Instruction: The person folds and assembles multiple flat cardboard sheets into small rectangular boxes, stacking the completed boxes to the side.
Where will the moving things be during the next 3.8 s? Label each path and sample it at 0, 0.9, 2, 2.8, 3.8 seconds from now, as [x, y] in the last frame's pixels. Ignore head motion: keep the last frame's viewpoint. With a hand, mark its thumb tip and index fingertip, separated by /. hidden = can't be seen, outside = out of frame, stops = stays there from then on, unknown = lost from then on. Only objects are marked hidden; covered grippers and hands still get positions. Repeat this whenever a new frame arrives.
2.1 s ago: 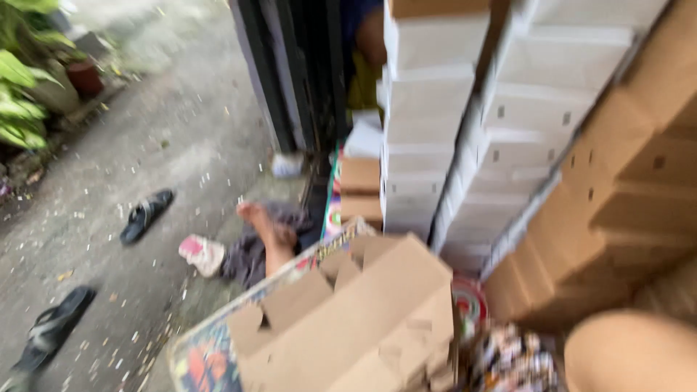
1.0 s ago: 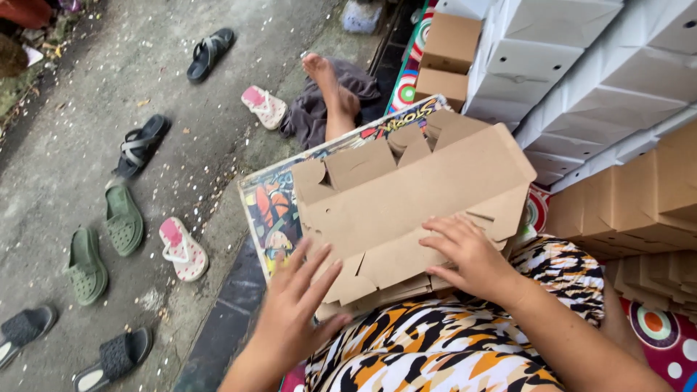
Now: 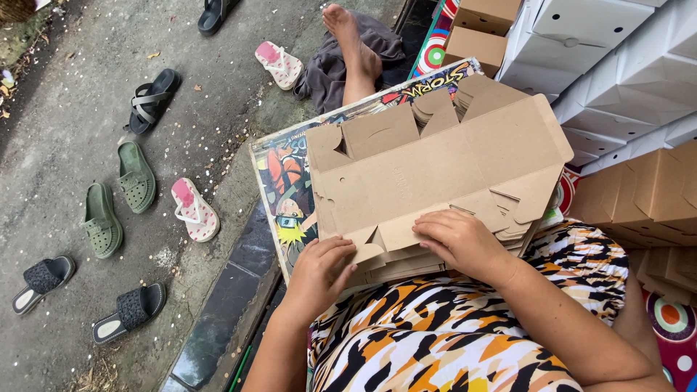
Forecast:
left hand: [352, 268]/[357, 249] [341, 243]/[346, 244] [340, 241]/[344, 242] [356, 233]/[364, 230] [387, 229]/[399, 218]
right hand: [421, 243]/[415, 230] [428, 243]/[420, 226] [420, 225]/[420, 222] [426, 205]/[426, 197] [429, 210]/[416, 208]

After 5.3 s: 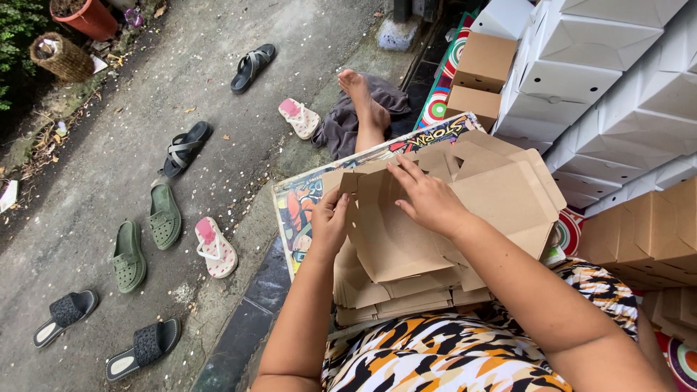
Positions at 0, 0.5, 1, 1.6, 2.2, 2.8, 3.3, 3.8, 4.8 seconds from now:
brown cardboard box blank: [441, 212] [449, 207] [449, 208] [454, 214] [456, 209] [451, 209] [430, 211] [427, 215] [436, 213]
left hand: [344, 194]/[348, 181] [357, 207]/[370, 195] [371, 220]/[377, 203] [390, 231]/[375, 188] [402, 260]/[396, 264] [408, 261]/[399, 266] [410, 259]/[401, 264] [369, 196]/[360, 170] [385, 239]/[394, 207]
right hand: [401, 204]/[388, 166] [404, 229]/[394, 211] [401, 232]/[389, 210] [497, 266]/[490, 248] [480, 260]/[477, 261] [432, 258]/[430, 258] [426, 268]/[411, 255] [443, 265]/[438, 260] [488, 238]/[470, 230]

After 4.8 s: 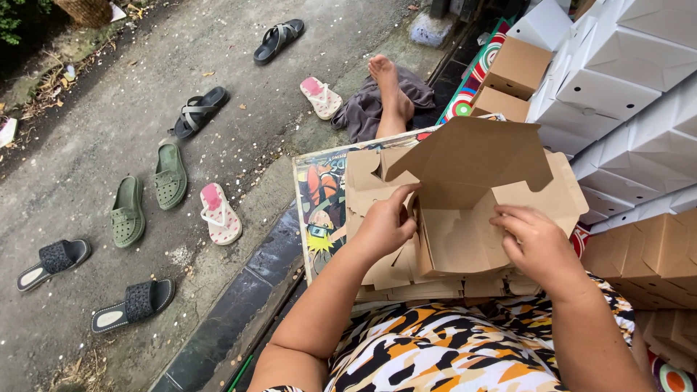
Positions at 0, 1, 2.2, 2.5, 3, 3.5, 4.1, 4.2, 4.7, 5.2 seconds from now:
brown cardboard box blank: [463, 201] [465, 200] [452, 207] [443, 219] [428, 214] [427, 214] [429, 216] [430, 216] [440, 217] [447, 218]
left hand: [408, 221]/[421, 190] [416, 225]/[421, 202] [391, 227]/[395, 225] [372, 199]/[373, 190] [369, 206]/[375, 210] [361, 205]/[367, 204] [380, 213]/[379, 208] [386, 217]/[381, 206] [401, 226]/[398, 214] [402, 222]/[396, 179]
right hand: [510, 233]/[493, 223] [436, 245]/[433, 232] [526, 181]/[521, 178] [495, 214]/[494, 206] [470, 203]/[478, 210] [472, 207]/[470, 199] [474, 213]/[472, 185] [470, 219]/[470, 185] [475, 233]/[479, 193] [480, 236]/[487, 187]

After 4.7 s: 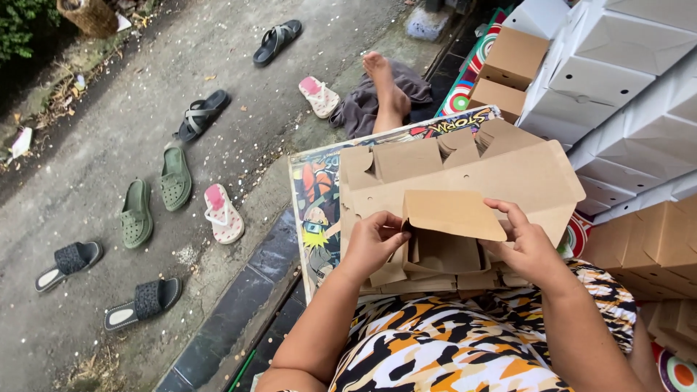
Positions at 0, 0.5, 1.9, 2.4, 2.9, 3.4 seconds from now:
brown cardboard box blank: [446, 229] [453, 231] [450, 225] [449, 224] [448, 224] [457, 203]
left hand: [407, 238]/[403, 226] [406, 236]/[400, 192] [416, 260]/[425, 222] [418, 256]/[429, 218] [415, 261]/[424, 223] [420, 250]/[393, 197]
right hand: [483, 244]/[486, 203] [488, 248]/[494, 197] [480, 259]/[473, 216] [480, 260]/[470, 226] [471, 264]/[463, 236] [484, 262]/[495, 236]

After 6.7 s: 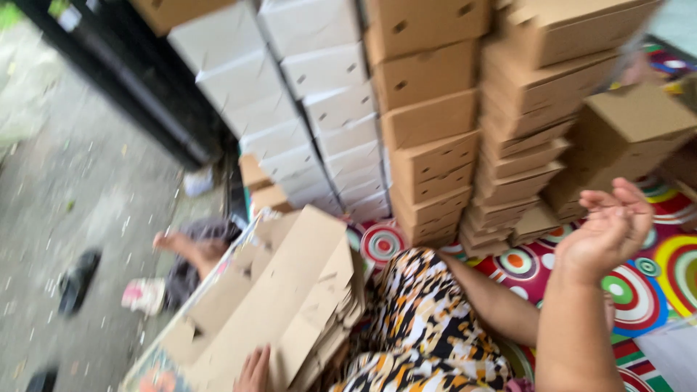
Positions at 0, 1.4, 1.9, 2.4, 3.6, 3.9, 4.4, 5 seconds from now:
brown cardboard box blank: [261, 305] [271, 318] [273, 314] [273, 316] [288, 304] stops
left hand: [284, 380]/[267, 345] outside outside [273, 383]/[272, 381] [201, 358]/[200, 345] [208, 360]/[206, 345] [231, 353]/[236, 343] [230, 351]/[233, 343]
right hand: [620, 210]/[622, 198] [299, 342]/[294, 340] [296, 350]/[291, 350] [296, 355]/[283, 354] [256, 312]/[232, 290] [267, 319]/[258, 314] [276, 322]/[277, 325] [277, 325]/[272, 324]

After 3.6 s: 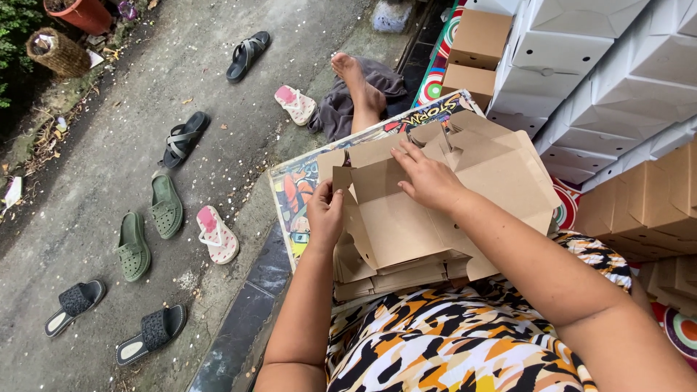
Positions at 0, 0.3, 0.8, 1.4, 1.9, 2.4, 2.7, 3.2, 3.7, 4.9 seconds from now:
brown cardboard box blank: [438, 201] [440, 204] [443, 205] [441, 205] [443, 206] [446, 207] [445, 207] [443, 208] [442, 208] [447, 213]
left hand: [339, 192]/[345, 181] [344, 198]/[350, 185] [367, 207]/[376, 202] [365, 204]/[371, 200] [372, 217]/[379, 212] [379, 219]/[383, 213] [376, 214]/[379, 209] [375, 214]/[380, 209] [371, 213]/[377, 208] [391, 235]/[383, 188]
right hand: [403, 187]/[394, 152] [413, 202]/[407, 191] [415, 208]/[415, 212] [409, 211]/[408, 207] [413, 206]/[412, 208] [413, 207]/[415, 210] [406, 199]/[414, 206] [400, 204]/[409, 208] [400, 202]/[405, 206] [415, 196]/[408, 193]

